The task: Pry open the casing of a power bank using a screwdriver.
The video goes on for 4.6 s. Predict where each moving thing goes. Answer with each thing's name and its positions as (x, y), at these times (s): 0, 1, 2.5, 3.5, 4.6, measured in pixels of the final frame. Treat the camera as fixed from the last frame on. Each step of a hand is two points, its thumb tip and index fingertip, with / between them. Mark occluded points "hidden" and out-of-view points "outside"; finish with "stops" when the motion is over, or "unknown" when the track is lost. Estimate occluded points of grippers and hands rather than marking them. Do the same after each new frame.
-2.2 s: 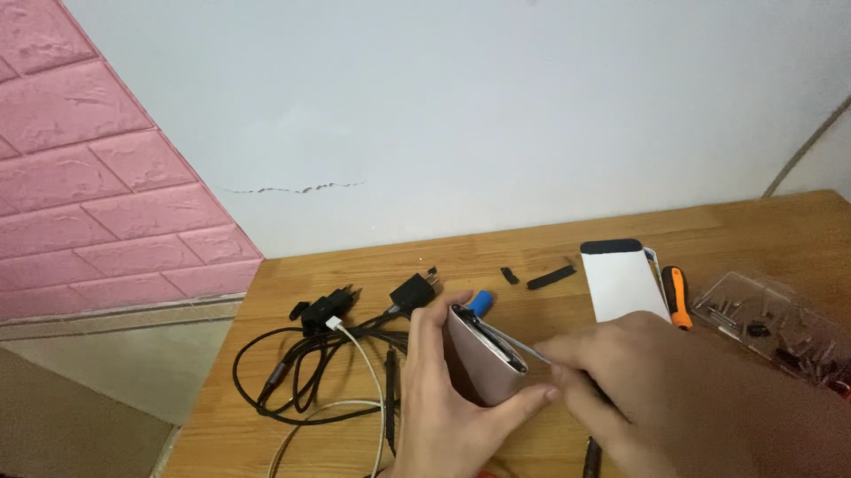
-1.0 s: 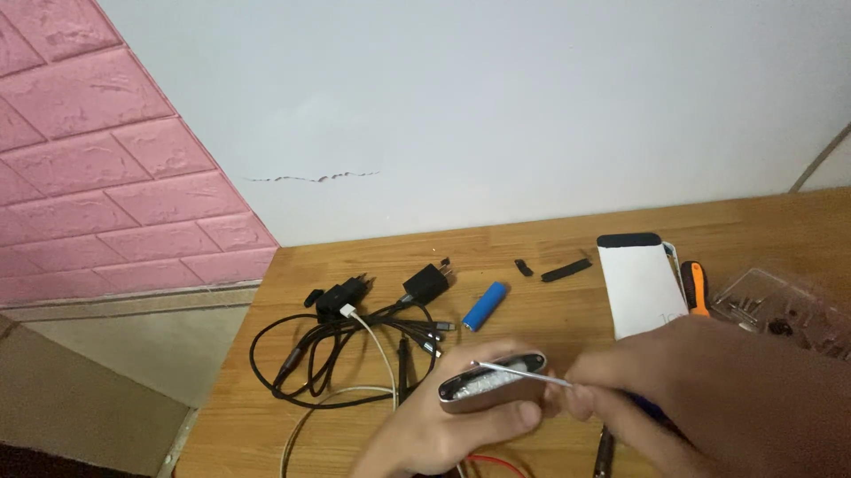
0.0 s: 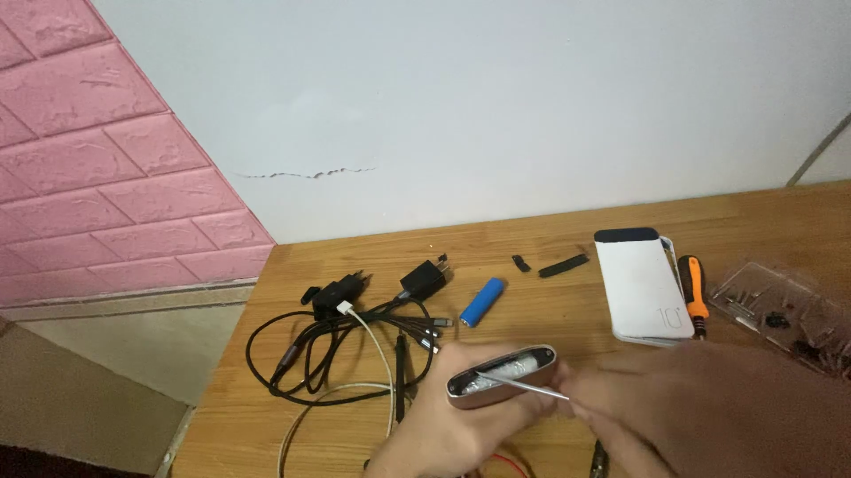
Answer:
pinkish metal power bank: (501, 381) (493, 380) (501, 378) (512, 383) (482, 363)
blue-handled screwdriver: (569, 397) (553, 390) (549, 385) (577, 358) (555, 336)
left hand: (549, 410)/(564, 389) (551, 404)/(548, 413) (545, 398)/(553, 394) (531, 400)/(545, 376) (519, 370)/(527, 350)
right hand: (598, 421)/(599, 436) (570, 408)/(547, 430) (606, 426)/(574, 420) (554, 396)/(572, 420) (562, 382)/(526, 354)

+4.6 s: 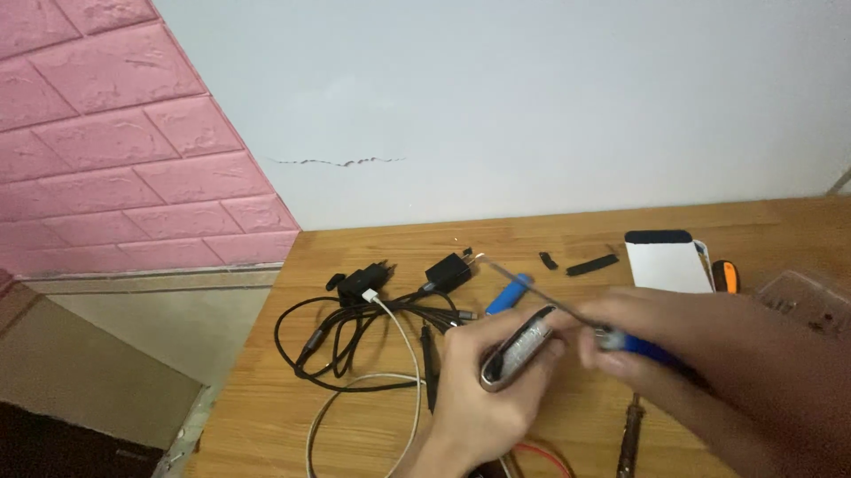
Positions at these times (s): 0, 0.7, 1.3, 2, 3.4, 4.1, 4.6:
blue-handled screwdriver: (592, 327) (618, 363) (596, 366) (585, 356) (584, 368) (578, 360) (577, 354)
left hand: (554, 358)/(564, 338) (556, 378)/(576, 345) (565, 359)/(574, 350) (564, 359)/(572, 369) (559, 363)/(573, 358) (560, 363)/(557, 378) (566, 358)/(557, 373)
right hand: (598, 372)/(561, 343) (643, 390)/(584, 355) (624, 397)/(581, 377) (596, 378)/(587, 411) (611, 388)/(577, 396) (591, 379)/(583, 410) (562, 385)/(554, 407)

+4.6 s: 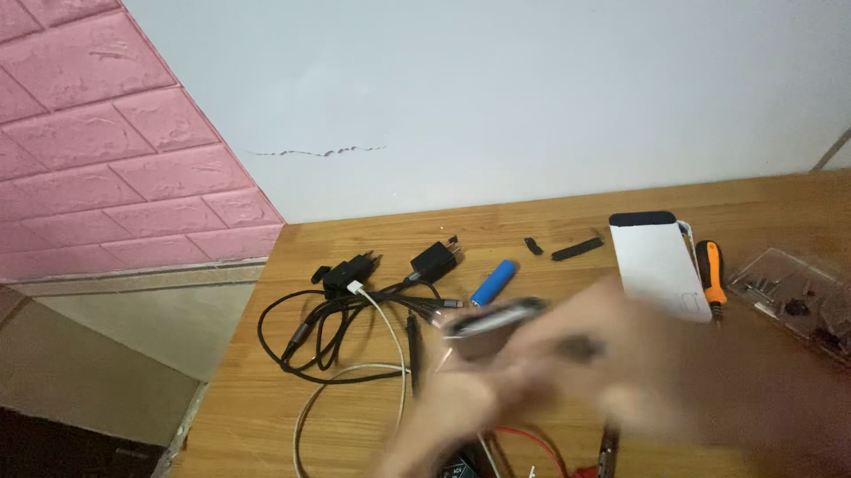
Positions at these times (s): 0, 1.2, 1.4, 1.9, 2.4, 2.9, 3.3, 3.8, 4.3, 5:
pinkish metal power bank: (492, 331) (492, 341) (489, 339) (480, 333) (485, 323) (481, 332) (495, 359) (488, 347) (502, 356) (504, 361)
blue-handled screwdriver: (552, 343) (547, 342) (544, 338) (564, 335) (520, 329) (518, 354) (573, 292) (593, 346) (591, 355) (575, 357)
left hand: (542, 347)/(534, 362) (546, 349)/(544, 363) (545, 347)/(536, 360) (532, 339)/(525, 312) (519, 321)/(486, 275) (518, 338)/(509, 302) (541, 394)/(531, 349) (535, 373)/(529, 342) (537, 379)/(549, 354) (557, 379)/(559, 377)
right hand: (536, 375)/(529, 397) (584, 364)/(549, 383) (592, 359)/(543, 368) (527, 374)/(520, 381) (499, 366)/(504, 376) (511, 366)/(505, 361) (560, 340)/(561, 336) (604, 366)/(540, 323) (591, 370)/(617, 380) (601, 398)/(613, 391)

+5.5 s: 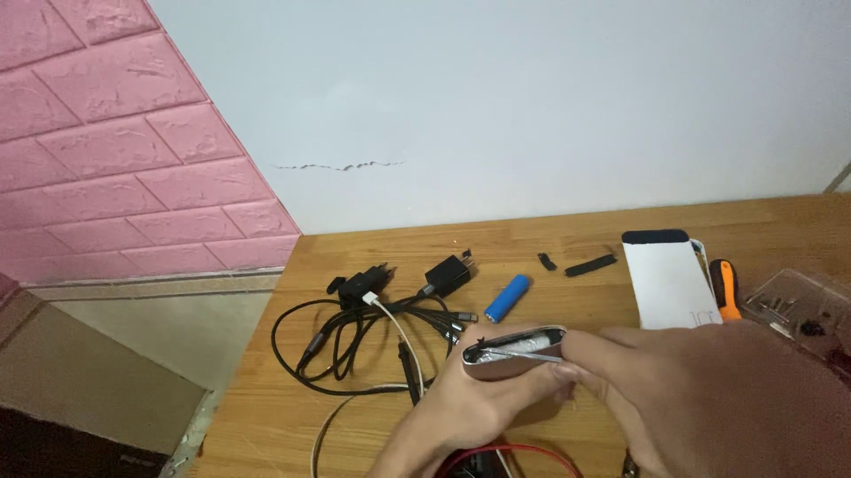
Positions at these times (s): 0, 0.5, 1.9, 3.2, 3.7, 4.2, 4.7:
pinkish metal power bank: (513, 358) (519, 360) (526, 361) (521, 359) (548, 356) (513, 342) (515, 333)
blue-handled screwdriver: (565, 361) (570, 381) (571, 356) (563, 356) (530, 413) (548, 352) (532, 354)
left hand: (572, 378)/(573, 383) (574, 380)/(581, 374) (583, 375)/(588, 378) (572, 370)/(572, 386) (592, 380)/(592, 367) (538, 358)/(521, 298) (525, 348)/(506, 286)
right hand: (616, 387)/(599, 385) (612, 438)/(580, 373) (641, 394)/(610, 383) (635, 382)/(600, 390) (531, 429)/(546, 460) (534, 390)/(545, 383) (516, 401)/(533, 380)

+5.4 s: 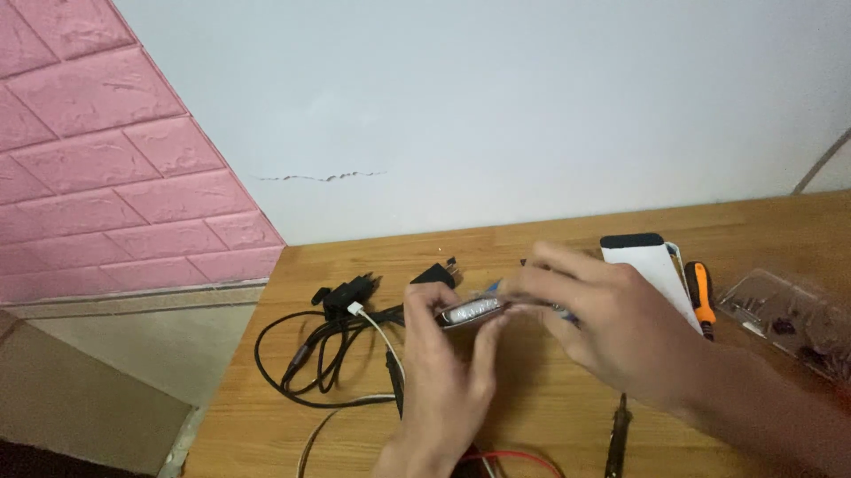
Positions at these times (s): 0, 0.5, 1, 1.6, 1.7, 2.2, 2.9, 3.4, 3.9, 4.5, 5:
pinkish metal power bank: (471, 323) (485, 344) (501, 358) (500, 334) (500, 332) (496, 332) (499, 333) (475, 329) (478, 339) (471, 329) (467, 329)
blue-handled screwdriver: (539, 303) (523, 297) (531, 310) (555, 304) (552, 307) (545, 304) (552, 314) (545, 271) (527, 287) (568, 319) (536, 297)
left hand: (499, 324)/(458, 299) (511, 339)/(493, 296) (517, 359)/(528, 312) (510, 344)/(514, 308) (512, 342)/(515, 308) (507, 345)/(508, 313) (511, 346)/(506, 310) (502, 343)/(500, 309) (505, 362)/(522, 321) (501, 332)/(496, 308) (505, 322)/(498, 282)
right hand: (536, 310)/(510, 302) (507, 312)/(511, 327) (520, 325)/(523, 344) (521, 286)/(537, 328) (520, 282)/(534, 325) (513, 271)/(528, 319) (515, 289)/(525, 326) (526, 307)/(514, 293) (504, 312)/(482, 297) (570, 329)/(550, 333) (531, 313)/(516, 314)

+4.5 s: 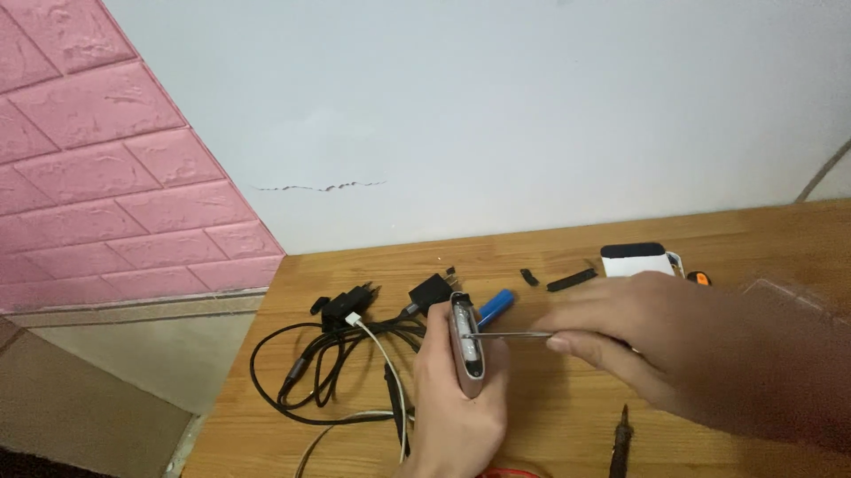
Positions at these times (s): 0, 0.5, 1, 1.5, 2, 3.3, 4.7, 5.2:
pinkish metal power bank: (467, 345) (462, 346) (454, 348) (446, 347) (440, 346) (457, 345) (487, 359) (479, 356)
blue-handled screwdriver: (565, 336) (533, 313) (519, 324) (491, 318) (484, 317) (540, 303) (546, 352) (528, 352)
left hand: (497, 348)/(492, 324) (500, 340)/(494, 297) (485, 330)/(485, 301) (480, 324)/(480, 307) (478, 327)/(478, 300) (510, 343)/(458, 288) (542, 377)/(464, 300) (533, 367)/(465, 308)
right hand: (566, 346)/(547, 349) (527, 330)/(513, 329) (514, 337)/(503, 330) (521, 334)/(499, 331) (518, 331)/(497, 316) (566, 325)/(532, 302) (574, 386)/(556, 362) (557, 388)/(543, 386)

